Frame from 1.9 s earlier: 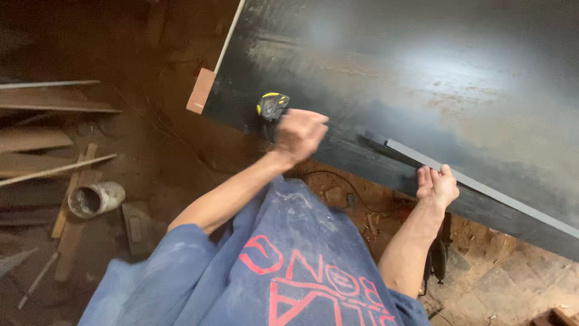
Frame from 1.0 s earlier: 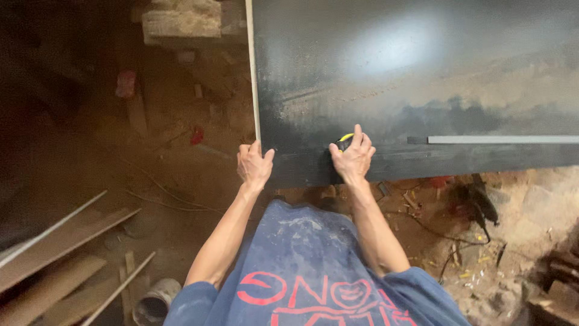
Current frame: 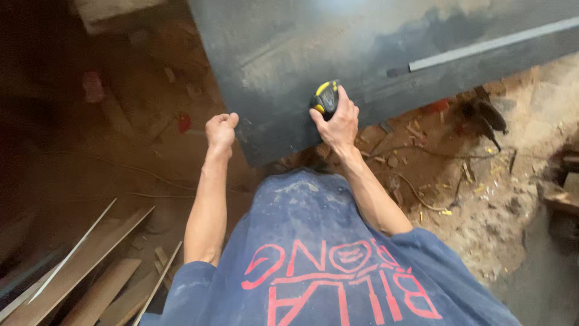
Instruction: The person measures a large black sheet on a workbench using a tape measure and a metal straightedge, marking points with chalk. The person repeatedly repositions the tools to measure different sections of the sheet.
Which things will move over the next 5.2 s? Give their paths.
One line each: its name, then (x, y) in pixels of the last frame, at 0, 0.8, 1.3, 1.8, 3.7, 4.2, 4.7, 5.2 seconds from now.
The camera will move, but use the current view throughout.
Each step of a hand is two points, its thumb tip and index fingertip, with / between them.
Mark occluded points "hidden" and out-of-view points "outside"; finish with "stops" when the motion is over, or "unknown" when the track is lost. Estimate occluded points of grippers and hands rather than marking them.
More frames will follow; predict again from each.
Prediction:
black and yellow tape measure: (326, 98) (334, 122) (357, 135) (387, 96) (554, 43) (557, 43) (560, 42) (566, 37)
large black sheet: (362, 54) outside stops
left hand: (236, 116)/(234, 118) (238, 127)/(232, 129) (341, 134)/(338, 136) (224, 149)/(223, 151) (379, 112)/(375, 103) (386, 111)/(380, 101) (492, 93)/(494, 72) (521, 81)/(511, 58)
right hand: (314, 112)/(342, 87) (334, 114)/(323, 105) (353, 142)/(341, 122) (378, 98)/(380, 91) (533, 43)/(543, 40) unknown

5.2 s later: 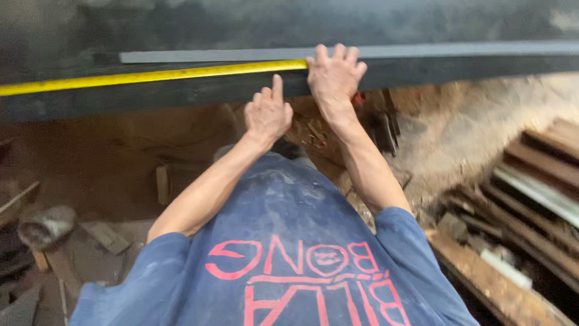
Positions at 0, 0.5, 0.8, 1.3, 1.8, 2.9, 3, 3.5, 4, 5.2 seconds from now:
black and yellow tape measure: (320, 65) (321, 60) (315, 63) (334, 64) (381, 66) (516, 63) (520, 62) (526, 62) (530, 60) (315, 103)
left hand: (289, 105)/(275, 74) (283, 102)/(271, 72) (282, 103)/(271, 72) (278, 103)/(270, 71) (278, 78)/(275, 74) (279, 65)/(271, 64) (280, 64)/(272, 64) (275, 68)/(268, 67) (279, 69)/(273, 70) (270, 95)/(268, 95)
right hand: (310, 57)/(324, 54) (309, 57)/(319, 55) (302, 63)/(310, 60) (322, 63)/(328, 60) (372, 65)/(378, 62) (514, 56)/(525, 58) (522, 55)/(532, 57) (524, 56)/(536, 58) (526, 56)/(537, 59) (288, 103)/(303, 77)

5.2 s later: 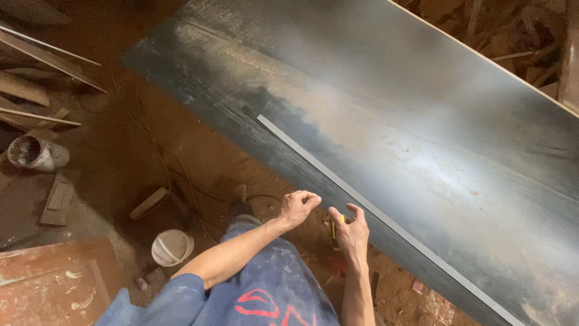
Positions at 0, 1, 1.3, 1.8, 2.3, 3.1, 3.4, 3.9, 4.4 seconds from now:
black and yellow tape measure: (339, 229) (253, 100) (256, 89) stops
round white bucket lid: (170, 247) (170, 247) (170, 247) (170, 247) (170, 247) (170, 247) (170, 247) (175, 242) (191, 229)
left hand: (319, 199)/(315, 198) (229, 91)/(230, 93) (230, 91)/(231, 94) (255, 125)/(253, 128) (261, 177)/(247, 169) (190, 184)/(191, 175) (179, 197)/(183, 191) (186, 216)/(189, 211) (189, 217)/(193, 212)
right hand: (331, 211)/(348, 205) (240, 79)/(255, 74) (237, 70)/(255, 66) (284, 127)/(294, 129) (268, 211)/(271, 212) (140, 193)/(140, 195) (173, 206)/(173, 208) (160, 241)/(154, 247) (170, 231)/(170, 231)

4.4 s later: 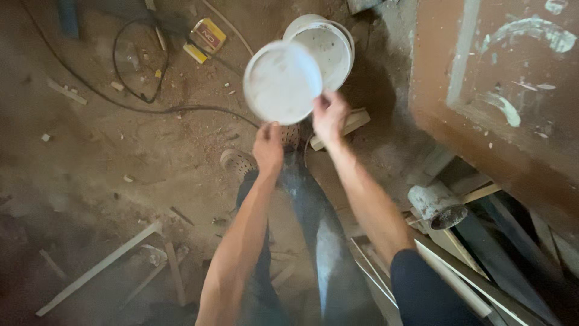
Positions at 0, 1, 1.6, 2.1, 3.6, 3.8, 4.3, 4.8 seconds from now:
round white bucket lid: (282, 82) outside outside outside outside outside outside hidden
left hand: (274, 126)/(268, 127) (240, 152)/(248, 153) (222, 176)/(230, 168) (147, 158)/(151, 151) (2, 10)/(18, 15) outside/(35, 6) outside/(17, 29) unknown
right hand: (317, 97)/(318, 95) (275, 74)/(277, 74) (266, 152)/(265, 149) (223, 102)/(223, 98) outside outside outside unknown

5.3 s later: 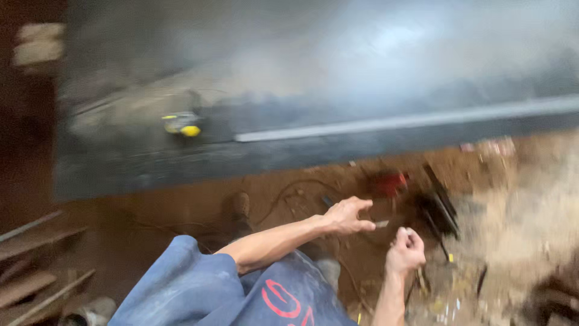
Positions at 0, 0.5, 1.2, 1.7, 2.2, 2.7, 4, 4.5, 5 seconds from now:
black and yellow tape measure: (183, 125) (183, 125) (188, 123) (153, 129) (132, 131) (122, 142) (110, 184) (175, 165) (185, 163)
large black sheet: (317, 72) (317, 72) (257, 67) (252, 85) (254, 87) (218, 144) (202, 133) stops
left hand: (370, 226)/(369, 207) (140, 146)/(143, 141) (63, 167)/(63, 167) (68, 128)/(76, 123) (84, 120)/(91, 117) (58, 195)/(68, 187) (96, 180)/(100, 181) (49, 170)/(55, 171) (64, 172)/(71, 174)
right hand: (402, 229)/(406, 229) (219, 135)/(220, 131) (170, 136)/(191, 104) (134, 141)/(155, 121) (108, 141)/(129, 127) (95, 134)/(116, 140) (74, 193)/(91, 171) (153, 170)/(164, 159) (160, 163)/(171, 157)

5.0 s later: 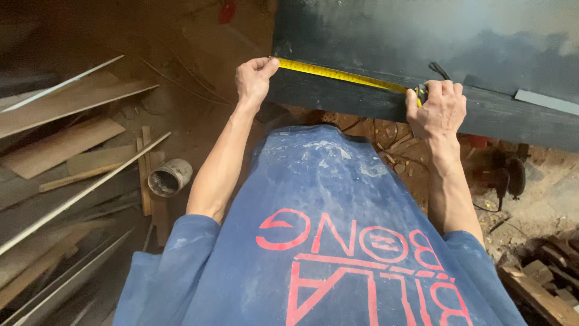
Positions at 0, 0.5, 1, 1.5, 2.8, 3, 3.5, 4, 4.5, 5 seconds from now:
black and yellow tape measure: (421, 96) (462, 104) (464, 107) (474, 111) (466, 104) (466, 104) (466, 104) hidden hidden hidden
small white chalk piece: hidden hidden hidden (515, 97) (358, 193) (349, 190) (325, 211) (318, 199) hidden hidden
left hand: (276, 62)/(272, 62) (317, 68)/(312, 57) (390, 82)/(386, 82) (407, 84)/(404, 84) (412, 98)/(428, 83) (404, 124)/(422, 117) (335, 193)/(341, 192) (325, 191)/(325, 188) (315, 175)/(315, 172) (330, 188)/(330, 185)
right hand: (410, 93)/(427, 90) (456, 102)/(473, 97) (479, 103)/(490, 92) (512, 105)/(519, 97) (364, 197)/(367, 198) (349, 197)/(353, 197) (325, 214)/(326, 215) (321, 198)/(322, 199) (318, 188)/(319, 189) (337, 210)/(337, 209)

